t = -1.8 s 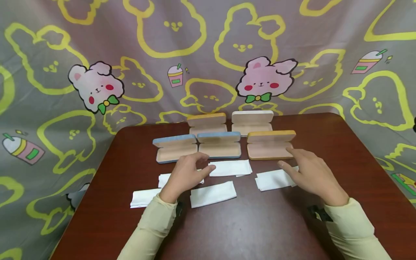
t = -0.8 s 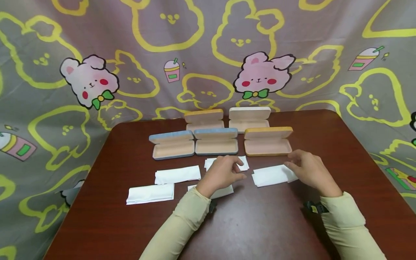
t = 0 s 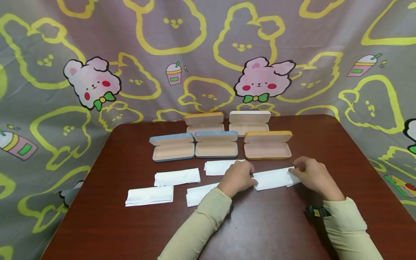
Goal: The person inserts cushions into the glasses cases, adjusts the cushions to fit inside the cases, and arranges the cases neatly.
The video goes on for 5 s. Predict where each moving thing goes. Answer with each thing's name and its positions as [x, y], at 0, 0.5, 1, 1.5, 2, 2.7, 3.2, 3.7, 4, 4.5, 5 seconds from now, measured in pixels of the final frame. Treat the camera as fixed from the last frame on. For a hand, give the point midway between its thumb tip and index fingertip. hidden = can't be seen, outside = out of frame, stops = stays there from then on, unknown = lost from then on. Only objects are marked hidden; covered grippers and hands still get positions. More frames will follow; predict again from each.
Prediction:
folded white cloth: [276, 178] [276, 178] [277, 176] [275, 171] [270, 161] [267, 148] [268, 148] stops
left hand: [255, 179] [256, 180] [258, 177] [258, 170] [251, 162] [248, 146] [250, 147] [249, 147] [250, 147] [243, 147] [245, 139]
right hand: [292, 168] [295, 173] [294, 170] [295, 166] [292, 154] [286, 143] [286, 145] [285, 146] [286, 145] [295, 142] [293, 138]

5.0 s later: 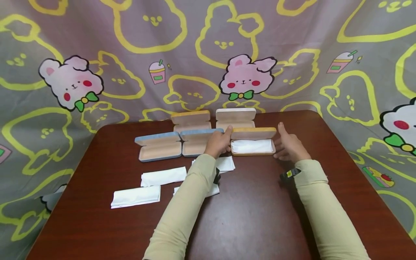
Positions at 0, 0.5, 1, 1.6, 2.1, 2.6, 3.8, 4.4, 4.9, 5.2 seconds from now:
left hand: [231, 136] [232, 136] [233, 137] [234, 139] [235, 141] [235, 146] [228, 149] [211, 154] [194, 164] [193, 167]
right hand: [277, 134] [275, 135] [274, 136] [275, 140] [276, 141] [276, 142] [279, 144] [263, 148] [243, 155] [236, 163]

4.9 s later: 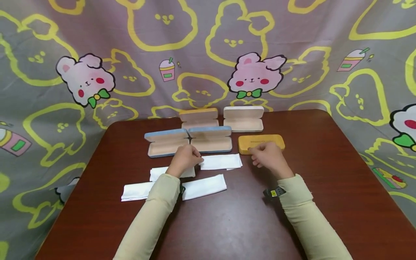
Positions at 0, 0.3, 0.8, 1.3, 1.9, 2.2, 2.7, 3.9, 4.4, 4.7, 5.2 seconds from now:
folded white cloth: [221, 162] [221, 162] [218, 162] [218, 163] [212, 154] [208, 147] [207, 142] [208, 145] stops
left hand: [201, 161] [201, 164] [202, 166] [205, 162] [199, 151] [195, 144] [194, 142] [194, 144] [188, 143] [186, 141] [187, 139]
right hand: [250, 153] [243, 161] [239, 165] [238, 164] [233, 153] [228, 147] [226, 142] [225, 142] [229, 139] [235, 134] [229, 129]

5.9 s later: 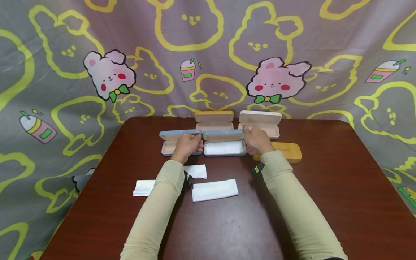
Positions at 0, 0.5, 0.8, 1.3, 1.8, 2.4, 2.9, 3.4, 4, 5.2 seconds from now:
left hand: [201, 139] [202, 139] [201, 136] [205, 136] [207, 140] [205, 140] [204, 148] [201, 162] [198, 185] [197, 191]
right hand: [245, 135] [245, 135] [246, 134] [246, 135] [248, 140] [250, 142] [246, 147] [242, 160] [235, 176] [234, 183]

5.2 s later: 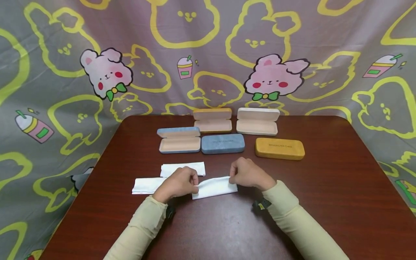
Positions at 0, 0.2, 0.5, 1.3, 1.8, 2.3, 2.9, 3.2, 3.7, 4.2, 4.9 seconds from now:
folded white cloth: [214, 188] [214, 188] [212, 183] [200, 167] [184, 151] [178, 144] [176, 145] [176, 144] [175, 145] [173, 148] [173, 148]
blue glasses case: [179, 140] [179, 140] [179, 140] [179, 140] [179, 140] [179, 140] [179, 140] [179, 140] [179, 140] [179, 140] [161, 145]
left hand: [195, 189] [196, 189] [194, 189] [182, 168] [169, 151] [162, 142] [161, 144] [162, 143] [163, 145] [158, 142] [162, 135]
right hand: [231, 181] [231, 180] [229, 176] [216, 163] [199, 149] [193, 141] [189, 141] [191, 140] [191, 141] [195, 140] [192, 148]

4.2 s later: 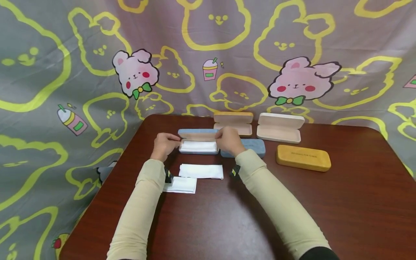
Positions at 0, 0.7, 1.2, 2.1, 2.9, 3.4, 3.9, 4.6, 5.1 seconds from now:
left hand: [179, 141] [184, 134] [179, 131] [176, 135] [177, 137] [176, 140] [175, 142] [177, 156] [184, 166]
right hand: [217, 141] [214, 148] [212, 139] [214, 137] [215, 140] [214, 141] [213, 143] [215, 149] [216, 163]

